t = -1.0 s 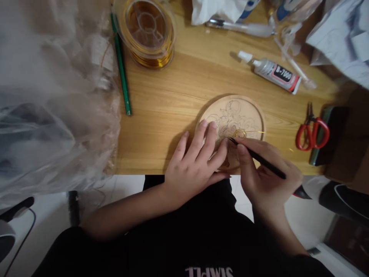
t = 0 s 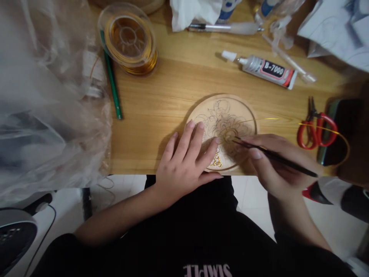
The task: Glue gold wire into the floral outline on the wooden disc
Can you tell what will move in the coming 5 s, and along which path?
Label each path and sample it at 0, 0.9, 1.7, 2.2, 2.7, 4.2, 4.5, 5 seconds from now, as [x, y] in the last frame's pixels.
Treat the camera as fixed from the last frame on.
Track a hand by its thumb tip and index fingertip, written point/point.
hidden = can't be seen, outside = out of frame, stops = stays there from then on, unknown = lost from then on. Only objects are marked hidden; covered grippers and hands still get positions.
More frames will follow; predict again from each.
black tweezers: [274, 156] [242, 139] [239, 136] [236, 140] [231, 137] [330, 176] [254, 170] [245, 161]
gold wire strand: [274, 119] [226, 132] [225, 130] [225, 130] [222, 134] [317, 118] [310, 120] [302, 119]
left hand: [226, 178]/[217, 139] [226, 177]/[218, 139] [227, 174]/[211, 135] [227, 176]/[214, 138] [226, 174]/[211, 135] [222, 173]/[216, 142] stops
right hand: [247, 153]/[247, 140] [234, 137]/[226, 138] [225, 133]/[233, 143] [224, 138]/[232, 151] [225, 161]/[232, 148] [288, 152]/[271, 138] [227, 154]/[227, 147] [223, 149]/[224, 143]

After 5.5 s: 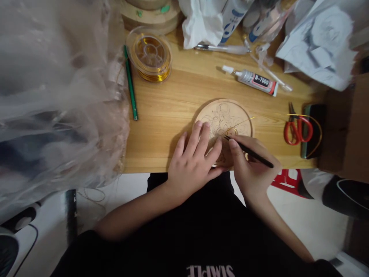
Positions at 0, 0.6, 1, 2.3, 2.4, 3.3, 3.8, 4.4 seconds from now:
black tweezers: [249, 151] [247, 150] [248, 150] [250, 147] [251, 147] [256, 139] [253, 141] [281, 141]
gold wire strand: [287, 115] [285, 110] [286, 109] [279, 96] [278, 95] [247, 60] [208, 61] [207, 66]
right hand: [231, 142]/[230, 138] [229, 141]/[228, 138] [228, 142]/[229, 137] [230, 141]/[229, 136] [230, 140]/[228, 136] [237, 142]/[227, 140] [239, 146]/[224, 148] [254, 144]/[249, 140]

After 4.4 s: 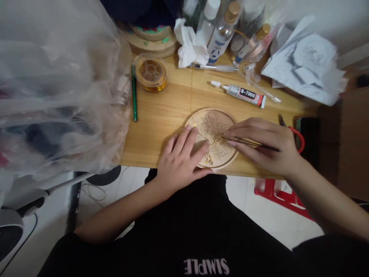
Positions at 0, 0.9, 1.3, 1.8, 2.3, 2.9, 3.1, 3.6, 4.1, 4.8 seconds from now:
black tweezers: [251, 143] [240, 161] [234, 138] [217, 135] [220, 148] [220, 147] [221, 150] [221, 150] [224, 152] [217, 151]
wooden disc with floral outline: [212, 138] [206, 152] [206, 151] [205, 152] [205, 151] [203, 150] stops
gold wire strand: [192, 81] [270, 73] [259, 66] [248, 79] [263, 90] [267, 119] [283, 126] [277, 127] [277, 129] [277, 134]
left hand: [214, 170]/[207, 143] [194, 178]/[201, 152] [191, 178]/[199, 152] stops
right hand: [229, 146]/[225, 141] [234, 156]/[229, 145] [223, 131]/[209, 124] [198, 127]/[202, 133] [199, 144]/[207, 148] [205, 142]/[208, 143] [206, 145]/[208, 142] [205, 142]/[214, 146] [207, 146]/[213, 145] [215, 140]/[206, 144]

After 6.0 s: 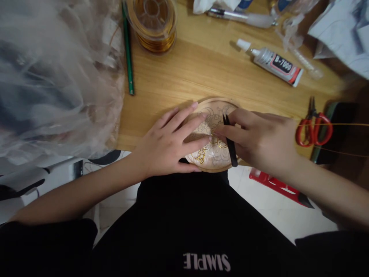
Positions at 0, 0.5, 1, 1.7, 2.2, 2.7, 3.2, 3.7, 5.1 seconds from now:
black tweezers: [230, 140] [234, 138] [231, 138] [228, 143] [232, 143] [231, 146] [229, 147] [250, 146] [238, 153]
gold wire strand: [329, 124] [340, 120] [341, 121] [333, 136] [338, 143] [337, 152] [333, 153] [334, 153] [335, 143]
right hand: [231, 127]/[220, 131] [227, 128]/[219, 129] [224, 125]/[217, 130] [225, 127]/[219, 135] [225, 131]/[220, 132] [228, 135]/[219, 132] [228, 137]/[219, 131] [245, 136]/[235, 130] [235, 140]/[222, 132]

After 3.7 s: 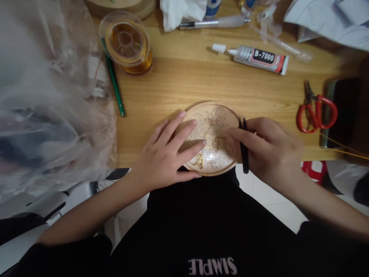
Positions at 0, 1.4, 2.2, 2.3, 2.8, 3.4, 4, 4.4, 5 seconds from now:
black tweezers: [244, 145] [234, 153] [233, 153] [233, 153] [244, 150] [247, 149] [237, 148] [238, 148] [232, 152]
gold wire strand: [332, 142] [330, 130] [331, 130] [331, 130] [313, 160] [311, 166] [297, 165] [289, 167] [219, 139]
right hand: [238, 136]/[227, 131] [229, 141]/[215, 135] [229, 141]/[216, 136] [229, 141]/[216, 135] [225, 143]/[219, 131] [224, 144]/[219, 136] [218, 144]/[213, 136] [217, 142]/[211, 136] [214, 142]/[211, 136]

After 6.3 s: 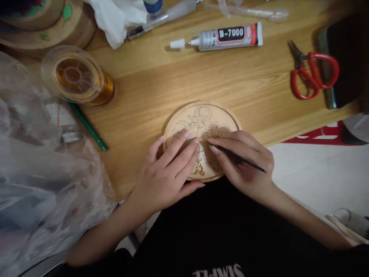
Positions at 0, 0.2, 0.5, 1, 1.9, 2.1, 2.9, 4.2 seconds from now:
black tweezers: [238, 157] [238, 157] [240, 150] [241, 145] [248, 144] [334, 138] [256, 105] [256, 105]
red-handled scissors: [310, 71] [310, 71] [310, 71] [310, 71] [310, 71] [310, 71] [305, 64] hidden
wooden disc with floral outline: [202, 142] [203, 141] [202, 141] [201, 141] [202, 142] [204, 144] [207, 151] [205, 143]
gold wire strand: [210, 144] [209, 144] [209, 146] [209, 146] [212, 146] [262, 158] [294, 174] [284, 164]
left hand: [205, 180]/[200, 149] [206, 180]/[200, 149] [205, 180]/[199, 150] [205, 179]/[198, 151] [206, 182]/[198, 152] [207, 184]/[198, 151] [210, 186]/[203, 152] [210, 181]/[201, 147]
right hand: [214, 151]/[208, 144] [214, 151]/[208, 143] [215, 150]/[209, 143] [216, 147]/[209, 141] [224, 149]/[212, 145] [270, 137]/[272, 124] [304, 74]/[298, 57] unknown

